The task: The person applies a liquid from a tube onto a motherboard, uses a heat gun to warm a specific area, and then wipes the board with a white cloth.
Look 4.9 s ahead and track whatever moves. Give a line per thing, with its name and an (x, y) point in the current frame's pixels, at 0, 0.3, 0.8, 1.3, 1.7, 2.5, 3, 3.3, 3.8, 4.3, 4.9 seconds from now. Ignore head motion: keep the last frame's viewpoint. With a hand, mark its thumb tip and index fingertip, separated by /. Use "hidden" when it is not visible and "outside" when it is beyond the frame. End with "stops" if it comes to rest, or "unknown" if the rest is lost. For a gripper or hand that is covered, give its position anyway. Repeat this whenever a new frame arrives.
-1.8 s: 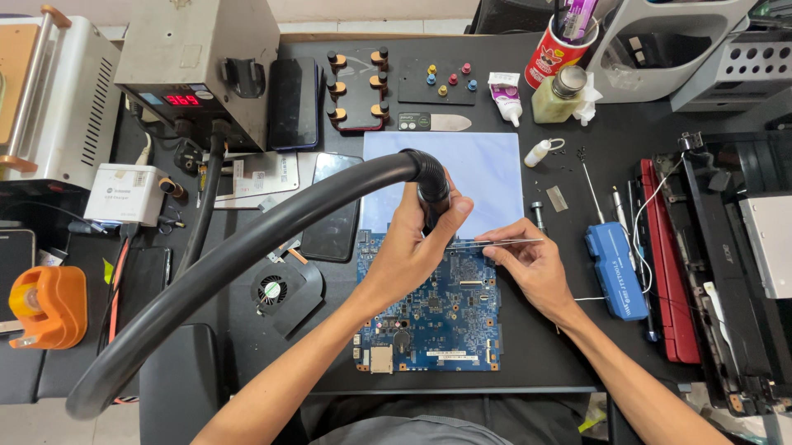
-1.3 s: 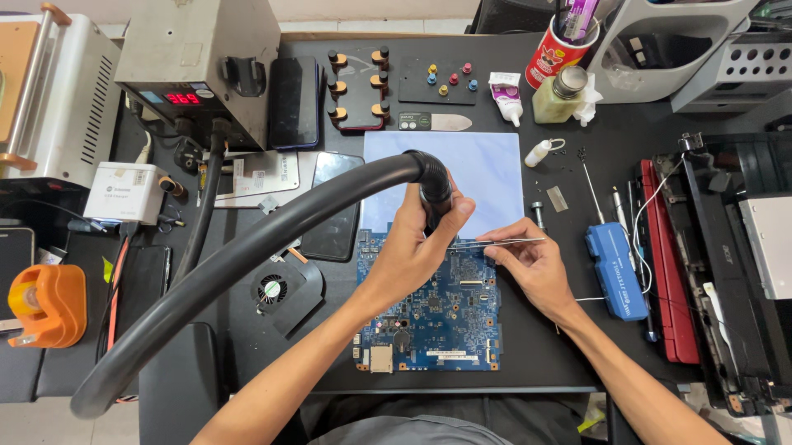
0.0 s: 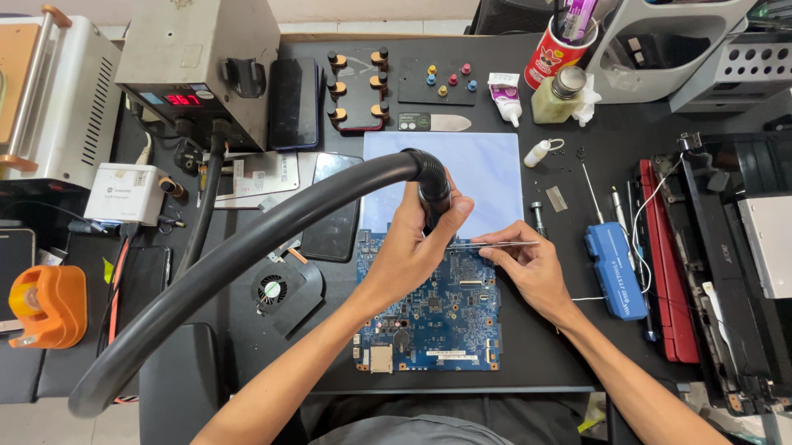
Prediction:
metal tweezers: (494, 245) (494, 245) (516, 231) (542, 225) (569, 216) (534, 236) stops
right hand: (487, 252)/(486, 243) (488, 251)/(489, 242) (505, 237)/(513, 230) (532, 231)/(542, 223) (557, 225)/(552, 212) (529, 249)/(540, 214) (528, 242)/(537, 210) stops

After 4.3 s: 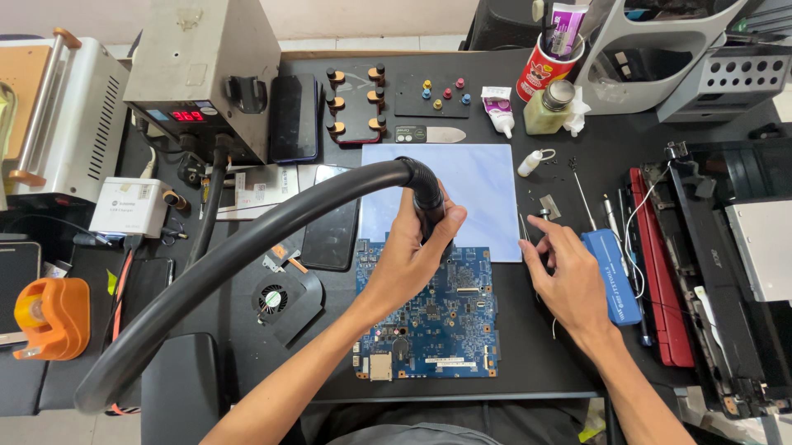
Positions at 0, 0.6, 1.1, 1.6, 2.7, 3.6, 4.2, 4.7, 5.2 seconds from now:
black hot air gun with hose: (427, 195) (425, 195) (437, 200) (439, 219) (436, 89) (282, 104) (250, 111) (251, 87) (251, 87)
left hand: (460, 213)/(449, 209) (459, 210)/(449, 206) (467, 217)/(456, 213) (473, 224)/(459, 220) outside/(231, 333) (144, 349)/(130, 377) (159, 303)/(147, 332) (269, 235)/(259, 254) (395, 248)/(386, 261)
right hand: (521, 247)/(531, 217) (521, 247)/(531, 217) (520, 246)/(529, 216) (519, 249)/(520, 234) (410, 158)/(404, 157) (283, 185)/(286, 165) (257, 177)/(261, 157) (251, 174)/(259, 154) (356, 212)/(369, 195)

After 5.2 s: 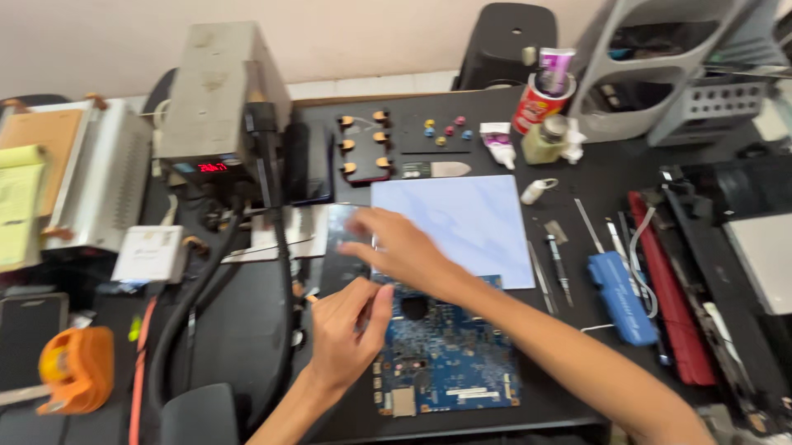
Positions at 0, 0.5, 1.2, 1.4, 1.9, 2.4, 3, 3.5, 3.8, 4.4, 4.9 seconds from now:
white cloth: (574, 142) (537, 128) (503, 236) (498, 249) (519, 246) (546, 229) (530, 234) stops
yellowish bottle with metal flip lid: (544, 141) (544, 141) (544, 141) (544, 141) (544, 141) (544, 141) (520, 133) (519, 130) (518, 128) (518, 135) (510, 136)
left hand: (390, 287)/(382, 301) (423, 283)/(409, 296) (487, 254)/(477, 220) (496, 239)/(500, 232) (506, 230)/(508, 241) (512, 129)/(514, 120) (508, 123)/(512, 120) (510, 122)/(518, 115) (517, 97)/(518, 94) (528, 95)/(521, 94) (515, 161)/(505, 124)
right hand: (346, 252)/(356, 233) (558, 173)/(537, 154) (527, 254)/(529, 229) (523, 256)/(518, 226) (530, 256)/(525, 248) (558, 239)/(565, 238) (540, 245)/(547, 241) (536, 244)/(543, 242) (537, 242)/(545, 238) (539, 239)/(545, 235) (539, 237)/(546, 230)

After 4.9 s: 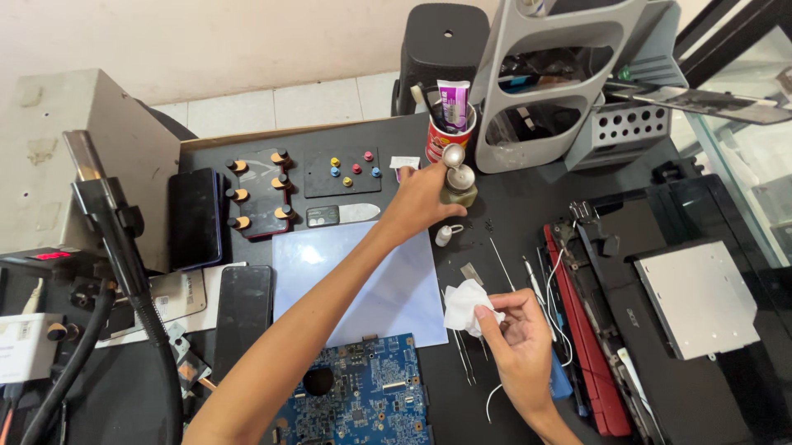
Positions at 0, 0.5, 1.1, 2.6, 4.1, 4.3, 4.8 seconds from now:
white cloth: (468, 307) (467, 307) (467, 306) (470, 184) (353, 368) (345, 365) (351, 365)
yellowish bottle with metal flip lid: (459, 187) (457, 191) (461, 192) (461, 194) (439, 216) stops
left hand: (465, 214)/(453, 174) (462, 210)/(454, 177) (466, 213)/(459, 172) (465, 215)/(457, 182) (252, 368)/(251, 341) (241, 397)/(240, 377) (271, 407)/(271, 389)
right hand: (481, 313)/(489, 304) (479, 312)/(490, 301) (478, 311)/(481, 287) (478, 202)/(471, 189) (365, 391)/(353, 368) (359, 394)/(345, 366) (359, 395)/(344, 362)

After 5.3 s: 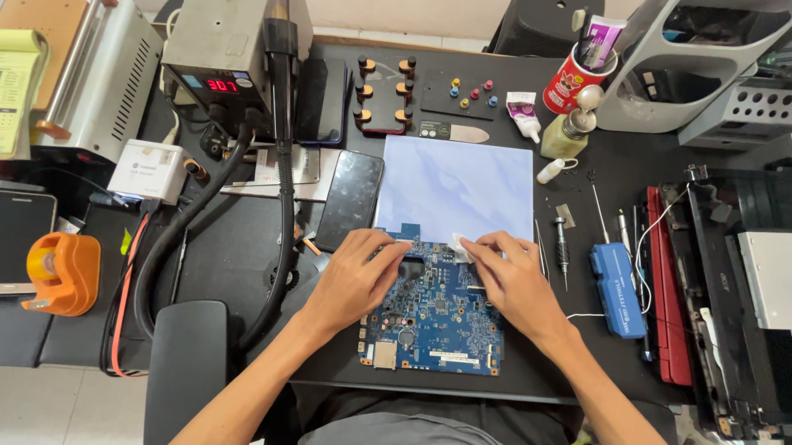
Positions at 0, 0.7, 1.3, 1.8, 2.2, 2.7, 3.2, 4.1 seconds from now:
left hand: (396, 264)/(405, 245) (409, 277)/(409, 244) (423, 313)/(403, 229) stops
right hand: (473, 266)/(459, 243) (451, 282)/(446, 257) (485, 262)/(469, 241) (473, 279)/(451, 245) (479, 258)/(466, 241) (477, 274)/(455, 239) (474, 254)/(463, 238) (472, 277)/(450, 245)

